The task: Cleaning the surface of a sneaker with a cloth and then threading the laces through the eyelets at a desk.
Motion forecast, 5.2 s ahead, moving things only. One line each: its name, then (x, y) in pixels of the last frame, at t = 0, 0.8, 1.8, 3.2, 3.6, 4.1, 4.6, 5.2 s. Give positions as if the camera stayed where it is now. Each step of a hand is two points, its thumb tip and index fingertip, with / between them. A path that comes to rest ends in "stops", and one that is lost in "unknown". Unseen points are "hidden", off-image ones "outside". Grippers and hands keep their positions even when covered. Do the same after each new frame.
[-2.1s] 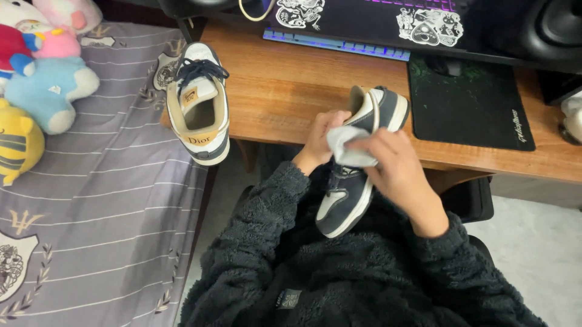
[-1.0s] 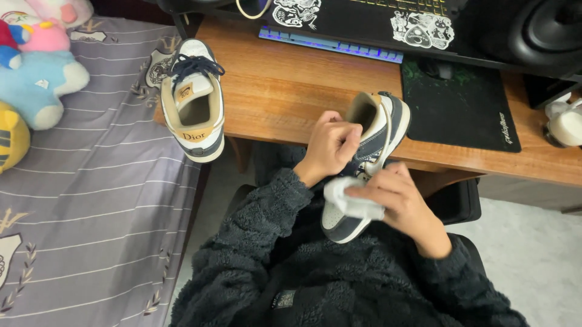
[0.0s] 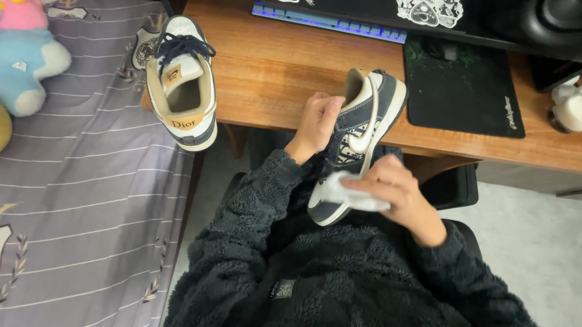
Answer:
navy and white sneaker: (356, 145) (351, 144) (351, 147) (350, 146) (344, 118) (354, 143) (354, 141) (373, 152)
white cleaning cloth: (350, 192) (375, 135) (376, 97) (426, 110) (378, 178) (428, 110) (443, 135) (419, 177)
navy shoelace: (333, 154) (328, 153) (328, 154) (298, 133) (296, 112) (320, 128) (327, 128) (331, 132)
left hand: (339, 100)/(334, 121) (329, 88)/(337, 115) (339, 97)/(340, 122) (350, 162)/(353, 170) (353, 139)/(351, 152) (374, 180)/(364, 183) (376, 171)/(372, 177) (349, 171)/(351, 181)
right hand: (350, 191)/(346, 182) (375, 147)/(380, 145) (375, 102)/(381, 105) (420, 113)/(425, 124) (385, 175)/(389, 184) (416, 113)/(420, 111) (432, 138)/(436, 147) (430, 186)/(432, 181)

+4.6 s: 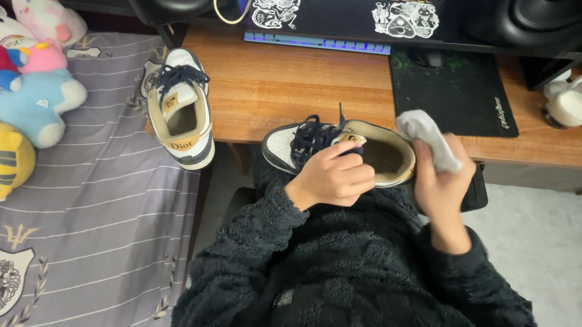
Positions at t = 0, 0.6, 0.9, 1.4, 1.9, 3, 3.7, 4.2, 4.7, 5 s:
navy and white sneaker: (338, 150) (353, 158) (359, 164) (334, 136) (296, 123) (293, 103) (288, 95) (294, 89) (297, 87) (296, 74)
white cleaning cloth: (427, 138) (404, 179) (505, 145) (332, 154) (317, 215) (455, 109) stops
navy shoelace: (312, 139) (313, 143) (320, 144) hidden hidden (302, 102) (303, 98) (302, 89) (306, 92) (304, 76)
left hand: (361, 177)/(359, 183) (333, 178)/(335, 188) (336, 182)/(336, 194) (308, 139)/(301, 140) (271, 124)/(253, 122) (272, 103)/(280, 75) (282, 92)/(286, 78) (296, 88)/(291, 74) (293, 87)/(301, 68) (293, 61)/(294, 63)
right hand: (418, 142)/(422, 151) (414, 188)/(417, 183) (508, 164)/(549, 162) (344, 165)/(331, 149) (328, 221)/(320, 220) (371, 123)/(392, 87) (316, 113)/(313, 78) (314, 91)/(310, 87) (313, 84)/(309, 84) (312, 72)/(310, 75)

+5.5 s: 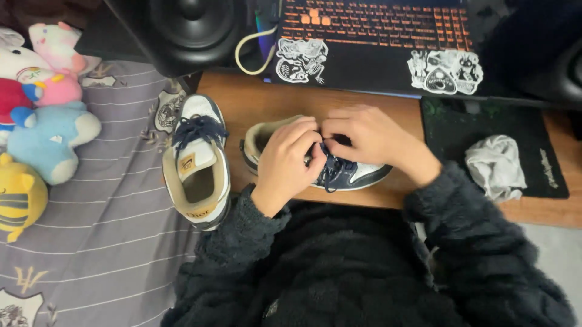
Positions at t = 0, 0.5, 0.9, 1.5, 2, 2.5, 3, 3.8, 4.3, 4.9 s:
navy shoelace: (333, 165) (337, 154) (337, 161) (340, 150) (338, 149) (337, 155) (341, 148) (340, 145) (334, 155) (338, 150)
left hand: (317, 141)/(319, 140) (324, 142)/(324, 137) (322, 141)/(324, 137) (323, 142)/(323, 137) (325, 138)/(324, 135) stops
right hand: (326, 140)/(332, 138) (345, 138)/(346, 140) (330, 137)/(332, 133) (357, 131)/(360, 135) (325, 153)/(329, 129) (333, 133)/(334, 131) (361, 120)/(355, 110) (364, 114)/(360, 112) (332, 134)/(330, 132) (369, 110)/(360, 115)

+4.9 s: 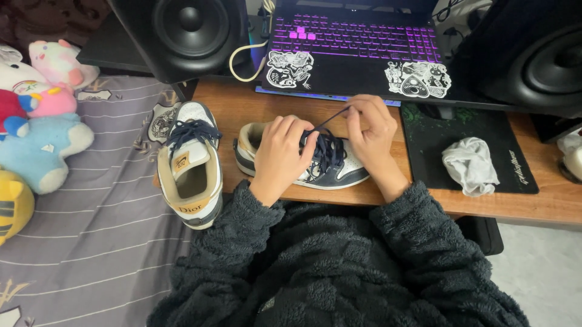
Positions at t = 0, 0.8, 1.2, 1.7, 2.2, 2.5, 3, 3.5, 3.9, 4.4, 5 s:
navy shoelace: (326, 144) (320, 148) (325, 141) (328, 138) (328, 135) (322, 132) (323, 142) (323, 142) (335, 132) (333, 138) (329, 140)
left hand: (317, 132)/(310, 131) (315, 132)/(310, 130) (314, 131)/(308, 131) (315, 131)/(307, 131) (313, 131)/(308, 130) (300, 133)/(311, 127) (300, 131)/(310, 119) (304, 139)/(316, 131) (313, 139)/(314, 134) (312, 136)/(301, 141) (308, 148)/(296, 161)
right hand: (352, 105)/(345, 111) (323, 128)/(321, 127) (340, 116)/(337, 115) (314, 142)/(317, 125) (334, 119)/(329, 116) (331, 117)/(329, 106) (312, 146)/(314, 132) (330, 128)/(326, 125) (383, 116)/(372, 124) (333, 137)/(330, 122) (341, 131)/(342, 134)

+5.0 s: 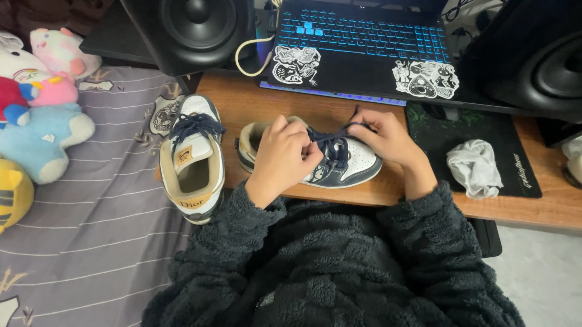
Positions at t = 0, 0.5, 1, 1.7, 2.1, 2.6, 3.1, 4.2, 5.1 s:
navy and white sneaker: (312, 156) (321, 177) stops
navy shoelace: (335, 138) (351, 148) (344, 154) (336, 153) (331, 155) (341, 144) (358, 140) (333, 168) (331, 165)
left hand: (314, 145)/(301, 158) (329, 159)/(312, 169) (328, 157)/(317, 161) (324, 154)/(319, 154) (323, 152)/(308, 161) (319, 135)/(309, 143) (313, 133)/(309, 134) (315, 140)/(322, 129) (318, 144)/(322, 138)
right hand: (347, 129)/(348, 132) (381, 116)/(391, 124) (351, 134)/(355, 139) (325, 158)/(329, 147) (324, 163)/(337, 163) (387, 124)/(382, 137) (446, 105)/(449, 122) (311, 184)/(318, 176) (307, 179)/(320, 173)

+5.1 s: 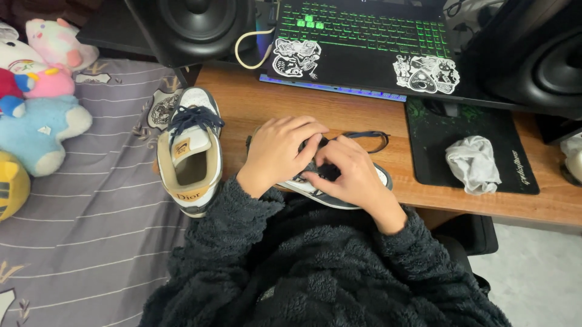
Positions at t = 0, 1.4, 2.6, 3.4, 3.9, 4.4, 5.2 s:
navy shoelace: (331, 159) (333, 163) (332, 165) (335, 158) (336, 156) (337, 156) (335, 172)
right hand: (307, 173)/(320, 167) (318, 174)/(331, 172) (318, 175)/(329, 176) (324, 175)/(338, 179) (326, 175)/(337, 180) (326, 172)/(333, 175) (317, 177)/(332, 178)

